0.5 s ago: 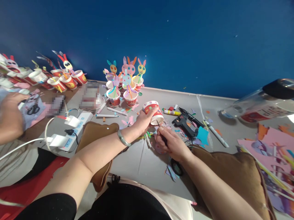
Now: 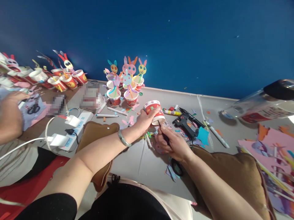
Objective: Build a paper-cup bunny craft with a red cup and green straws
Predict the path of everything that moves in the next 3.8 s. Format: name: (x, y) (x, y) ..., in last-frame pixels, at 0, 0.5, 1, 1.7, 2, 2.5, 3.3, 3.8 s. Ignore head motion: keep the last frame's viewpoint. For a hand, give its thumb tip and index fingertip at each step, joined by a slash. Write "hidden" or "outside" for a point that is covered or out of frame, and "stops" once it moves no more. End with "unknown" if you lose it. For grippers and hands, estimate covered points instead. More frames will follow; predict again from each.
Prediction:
right hand: (160, 124)/(160, 136) (161, 124)/(161, 134) (160, 129)/(161, 132) (163, 125)/(162, 134) (163, 125)/(161, 133) (162, 129)/(163, 142) (160, 127)/(162, 139) (161, 127)/(163, 138)

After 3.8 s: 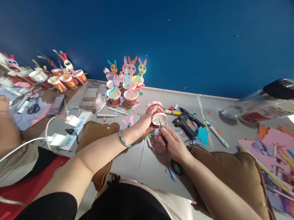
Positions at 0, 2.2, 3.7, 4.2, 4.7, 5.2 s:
black-handled pointed tool: (162, 131) (163, 130) (165, 133) (164, 133) (166, 133) (185, 131)
left hand: (158, 104)/(160, 112) (157, 107)/(150, 108) (164, 109)/(153, 108) (156, 102)/(158, 106) (160, 104)/(158, 105) (160, 116)/(160, 100)
right hand: (160, 126)/(163, 138) (162, 126)/(163, 135) (163, 125)/(163, 134) (161, 127)/(163, 141) (164, 125)/(165, 136) (174, 128)/(172, 123)

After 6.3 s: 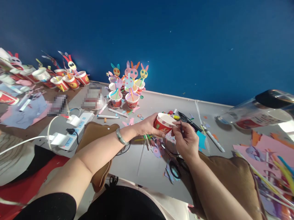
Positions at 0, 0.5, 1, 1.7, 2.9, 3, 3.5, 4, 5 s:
red paper cup: (164, 124) (162, 128) (162, 125) (159, 122) (156, 126) (155, 126) (155, 128) (159, 125) (160, 124)
black-handled pointed tool: (181, 129) (179, 130) (183, 127) (168, 128) (166, 128) stops
left hand: (168, 137)/(169, 118) (163, 128)/(165, 125) (164, 119)/(161, 121) (160, 117)/(157, 120) (161, 119)/(159, 122) stops
right hand: (174, 126)/(173, 123) (171, 127)/(172, 128) (175, 126)/(176, 126) (166, 128)/(166, 133) (165, 128)/(165, 134) stops

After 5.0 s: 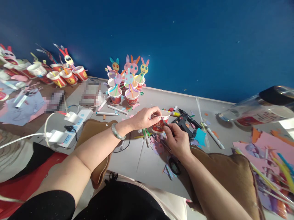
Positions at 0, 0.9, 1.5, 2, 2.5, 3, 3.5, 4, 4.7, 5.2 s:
red paper cup: (160, 121) (157, 118) (158, 116) (159, 116) (160, 115) (160, 115) (158, 116) (163, 125) (177, 121) (169, 117)
black-handled pointed tool: (165, 124) (165, 125) (164, 124) (166, 125) (167, 125) (167, 125) (168, 125) (182, 124) (186, 131) (179, 130)
left hand: (161, 118)/(159, 118) (160, 118)/(158, 121) (162, 120)/(158, 122) (162, 120)/(158, 123) (163, 120)/(160, 123) (165, 122)/(160, 123) (161, 117)/(160, 119) (164, 116)/(165, 117) (167, 120)/(167, 115) (172, 128)/(168, 107)
right hand: (164, 126)/(164, 130) (164, 126)/(164, 132) (163, 126)/(165, 133) (163, 126)/(166, 132) (165, 126)/(165, 128) (166, 126)/(169, 129) (165, 125)/(166, 131) (172, 121)/(174, 121) (166, 124)/(183, 114) (166, 129)/(178, 112)

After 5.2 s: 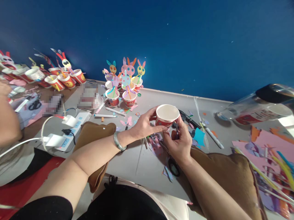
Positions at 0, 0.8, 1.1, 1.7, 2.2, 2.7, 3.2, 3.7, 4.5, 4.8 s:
red paper cup: (166, 117) (164, 122) (163, 122) (161, 120) (158, 116) (156, 117) (158, 120) (158, 117) stops
black-handled pointed tool: (177, 130) (177, 132) (176, 132) (176, 132) (173, 135) (167, 128) (166, 127) (166, 128) (163, 129) (163, 129)
left hand: (170, 129)/(165, 108) (166, 135)/(164, 112) (164, 133)/(163, 113) (163, 131)/(163, 112) (162, 125)/(159, 109) (161, 119)/(160, 111) (154, 129)/(161, 114) (160, 129)/(160, 109) (161, 128)/(162, 106) (160, 127)/(161, 105)
right hand: (164, 130)/(175, 113) (160, 130)/(171, 119) (161, 129)/(169, 120) (160, 129)/(169, 119) (163, 131)/(165, 133) (164, 130)/(164, 131) (161, 130)/(165, 129) (162, 131)/(164, 129) (160, 131)/(160, 133) (161, 131)/(160, 133)

